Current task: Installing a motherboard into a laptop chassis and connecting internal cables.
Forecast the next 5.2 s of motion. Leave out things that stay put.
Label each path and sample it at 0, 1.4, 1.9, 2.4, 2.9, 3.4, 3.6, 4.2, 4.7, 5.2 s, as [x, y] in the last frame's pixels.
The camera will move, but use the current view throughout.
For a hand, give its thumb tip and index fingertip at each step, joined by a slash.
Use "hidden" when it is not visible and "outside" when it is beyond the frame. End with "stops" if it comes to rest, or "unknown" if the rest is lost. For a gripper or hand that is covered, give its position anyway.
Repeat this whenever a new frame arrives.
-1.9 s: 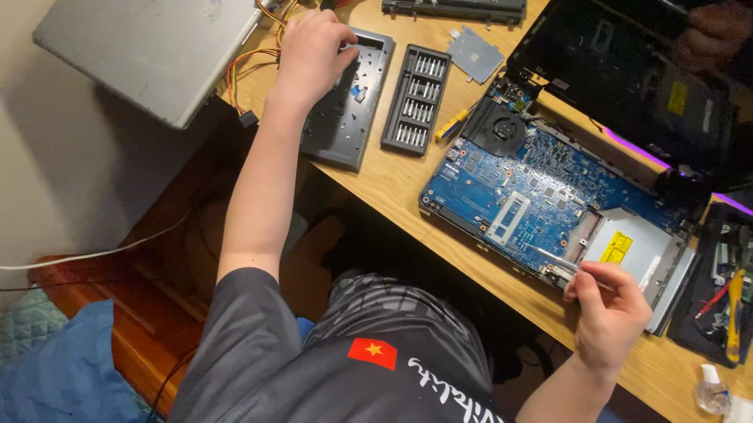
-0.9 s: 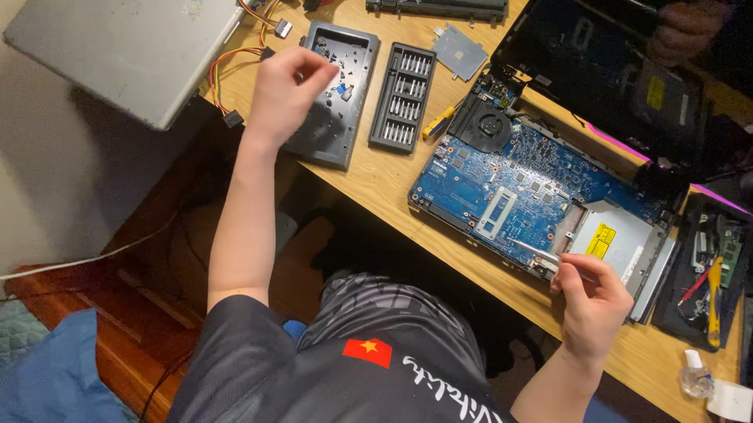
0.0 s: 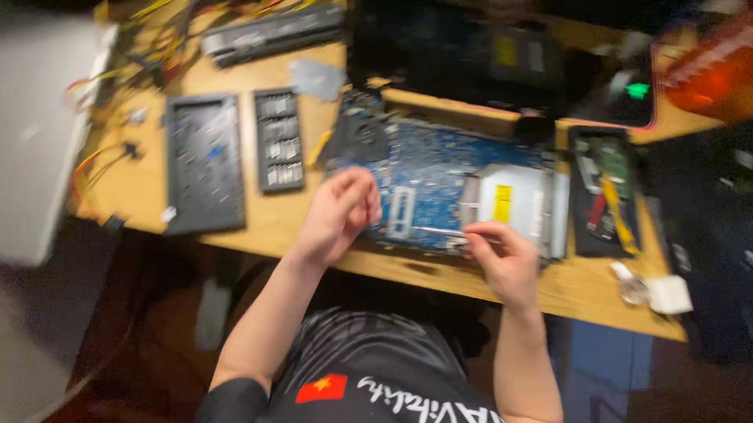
silver precision screwdriver: [459, 234] [458, 238] [458, 248] [461, 256] [458, 251] [457, 253] [457, 253] [459, 250] [497, 227] [445, 151]
left hand: [361, 184]/[369, 192] [413, 232]/[416, 227] [416, 245]/[418, 239] [423, 258]/[423, 249] [425, 255]/[425, 244] [430, 256]/[431, 244] [432, 260]/[435, 247] [435, 256]/[440, 240] [418, 228]/[423, 206] [390, 203]/[387, 165]
right hand: [473, 238]/[472, 230] [471, 246]/[473, 237] [473, 252]/[468, 247] [468, 263]/[471, 255] [460, 256]/[458, 248] [464, 260]/[465, 250] [461, 261]/[465, 252] [464, 257]/[465, 248] [519, 235]/[512, 228] [454, 150]/[455, 141]

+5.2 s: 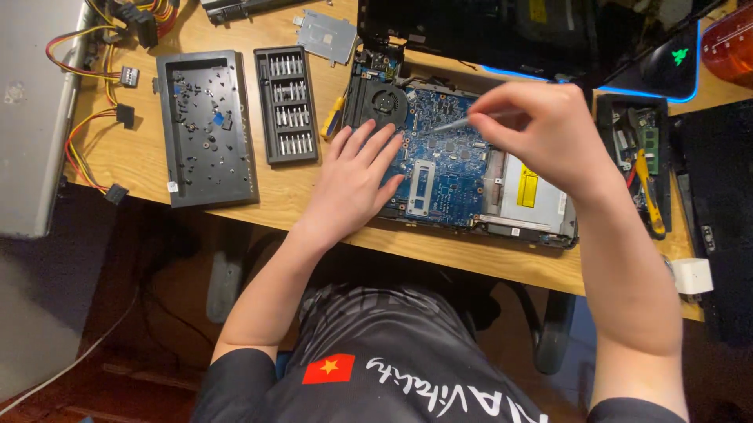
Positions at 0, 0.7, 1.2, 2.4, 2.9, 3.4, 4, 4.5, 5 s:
silver precision screwdriver: [465, 121] [429, 110] [426, 110] [406, 94] hidden hidden hidden [474, 138] [498, 204]
left hand: [399, 179]/[396, 136] [399, 176]/[396, 140] [399, 175]/[396, 139] [398, 174]/[396, 138] [397, 176]/[396, 138] [396, 177]/[395, 140] [396, 178]/[396, 141] [392, 161]/[384, 118] [390, 149]/[387, 107]
right hand: [475, 120]/[477, 110] [432, 107]/[437, 102] [428, 108]/[433, 102] [403, 101]/[427, 90] [409, 107]/[422, 98] [393, 113]/[423, 105] [410, 107]/[422, 98] [480, 144]/[484, 129] [518, 212]/[513, 200]

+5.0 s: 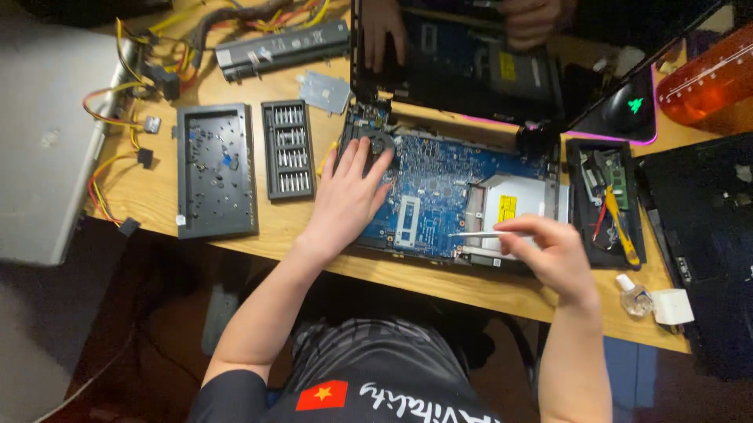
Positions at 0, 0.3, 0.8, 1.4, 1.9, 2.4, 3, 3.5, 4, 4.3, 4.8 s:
silver precision screwdriver: [488, 234] [487, 234] [487, 244] [478, 251] [469, 250] [470, 256] [462, 259] [452, 260] [408, 226] [254, 153] [255, 136]
left hand: [387, 186]/[384, 149] [385, 188]/[390, 163] [397, 198]/[395, 163] [438, 257]/[433, 244] [433, 249]/[431, 238] [432, 254]/[426, 252] [432, 255]/[417, 259] [424, 255]/[403, 263] [402, 226]/[409, 217] [272, 155]/[262, 139] [266, 149]/[258, 136]
right hand: [507, 240]/[501, 229] [501, 240]/[496, 231] [504, 237]/[496, 245] [482, 256]/[485, 238] [473, 257]/[482, 239] [476, 263]/[484, 247] [480, 251]/[477, 258] [474, 253]/[467, 258] [449, 253]/[450, 236] [478, 233]/[474, 223] [460, 229]/[456, 222]

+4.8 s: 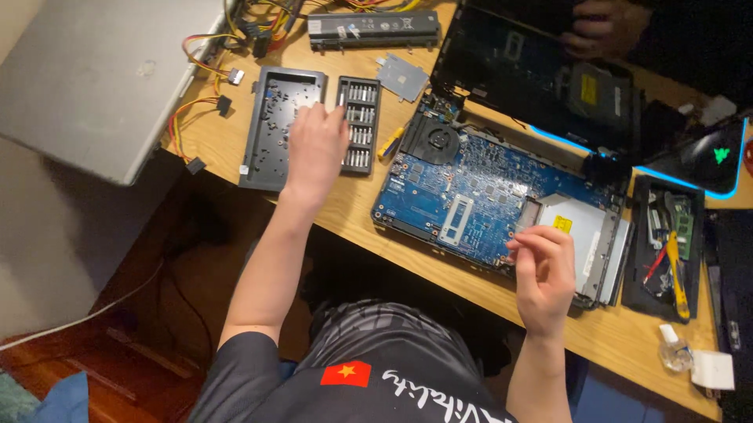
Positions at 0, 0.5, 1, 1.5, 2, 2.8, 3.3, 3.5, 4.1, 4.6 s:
silver precision screwdriver: [342, 108] [350, 103] [351, 113] [351, 113] [351, 113] [351, 113] [348, 108] [348, 106] [345, 101] [482, 254]
left hand: [346, 123]/[342, 110] [355, 125]/[345, 110] [361, 136]/[360, 107] [464, 259]/[479, 217] [465, 258]/[480, 221] [357, 162]/[355, 150] [354, 106]/[348, 96] [351, 101]/[345, 87] [356, 94]/[344, 92] [464, 229]/[463, 221]
right hand: [522, 245]/[520, 237] [518, 249]/[515, 242] [639, 244]/[636, 235] [605, 216]/[604, 193] [604, 266]/[596, 254] [612, 273]/[604, 260] [607, 269]/[599, 255] [598, 270]/[592, 253] [597, 269]/[591, 253] [512, 286]/[520, 253]

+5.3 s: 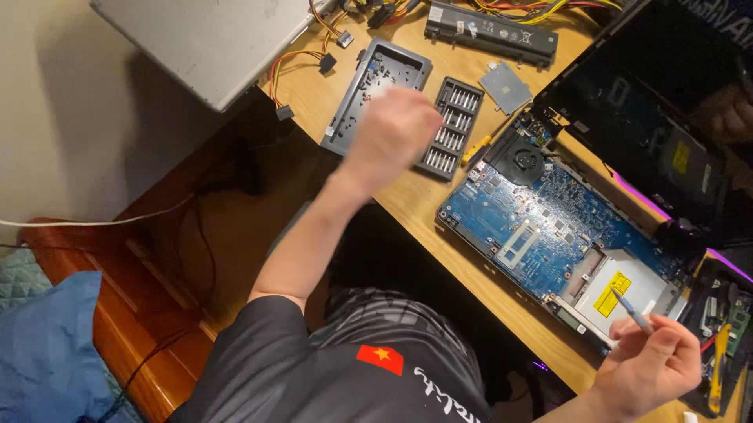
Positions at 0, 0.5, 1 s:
silver precision screwdriver: [637, 316] [626, 300] [618, 293]
left hand: [432, 124]/[432, 119] [380, 87]/[377, 77] [396, 76]/[396, 66]
right hand: [672, 333]/[644, 329] [649, 319]/[642, 316] [643, 313]/[636, 308]

